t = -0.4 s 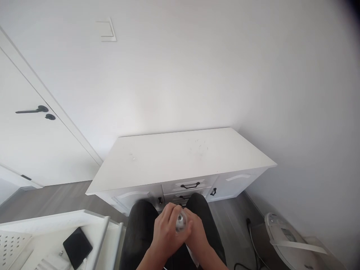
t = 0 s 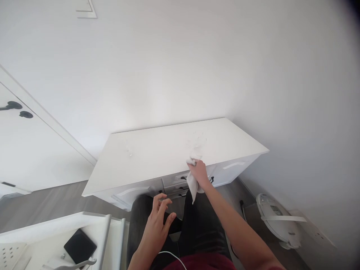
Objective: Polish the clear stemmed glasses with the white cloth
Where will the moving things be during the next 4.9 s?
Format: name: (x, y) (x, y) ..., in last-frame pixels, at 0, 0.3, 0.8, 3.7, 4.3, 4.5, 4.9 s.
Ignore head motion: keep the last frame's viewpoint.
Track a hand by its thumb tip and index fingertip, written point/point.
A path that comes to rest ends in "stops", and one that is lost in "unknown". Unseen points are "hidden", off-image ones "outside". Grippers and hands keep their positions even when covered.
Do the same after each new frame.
white cloth: (192, 178) (188, 168) (187, 172) hidden (182, 187) (178, 175) (158, 152)
clear stemmed glass: (191, 156) (190, 147) stops
clear stemmed glass: (129, 152) (129, 152) (129, 152) (129, 152) (124, 147) (137, 146) (153, 155)
left hand: (172, 212)/(173, 205) (156, 217)/(161, 222) (133, 194)/(139, 198) (113, 158)/(108, 155) (132, 148)/(126, 147) (140, 149)/(136, 145) (152, 159)/(152, 154)
right hand: (188, 164)/(188, 167) (187, 155)/(186, 155) (189, 160)/(190, 157) unknown

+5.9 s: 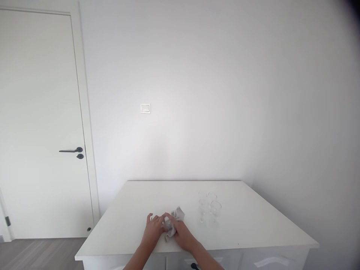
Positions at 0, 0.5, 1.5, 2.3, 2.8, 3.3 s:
white cloth: (174, 222) (174, 217) (175, 220) (175, 212) (179, 224) (177, 225)
left hand: (162, 226)/(167, 217) (160, 222)/(163, 223) (165, 224)/(167, 227) (163, 223)/(166, 227) (163, 227)/(167, 230) (163, 229)/(167, 234)
right hand: (177, 233)/(167, 214) (175, 225)/(175, 206) (178, 218)/(176, 208) (181, 217)/(179, 208) (178, 220)/(178, 212) (178, 233)/(175, 217)

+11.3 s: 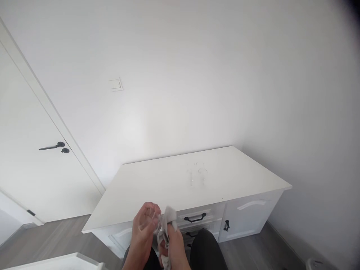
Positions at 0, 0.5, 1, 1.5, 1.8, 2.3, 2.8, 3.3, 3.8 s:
white cloth: (166, 231) (179, 217) (196, 249) (198, 247) stops
clear stemmed glass: (153, 221) (155, 207) (174, 172) (182, 169) (182, 174) stops
left hand: (157, 220)/(154, 214) (160, 197)/(156, 195) (178, 168)/(175, 168) (186, 165)/(181, 164) (187, 165)/(179, 161) (150, 195)/(147, 189) stops
right hand: (167, 218)/(165, 232) (177, 219)/(174, 218) (206, 257)/(201, 242) (206, 255)/(203, 240) (205, 254)/(202, 238) (204, 253)/(201, 239) (203, 247)/(202, 239) stops

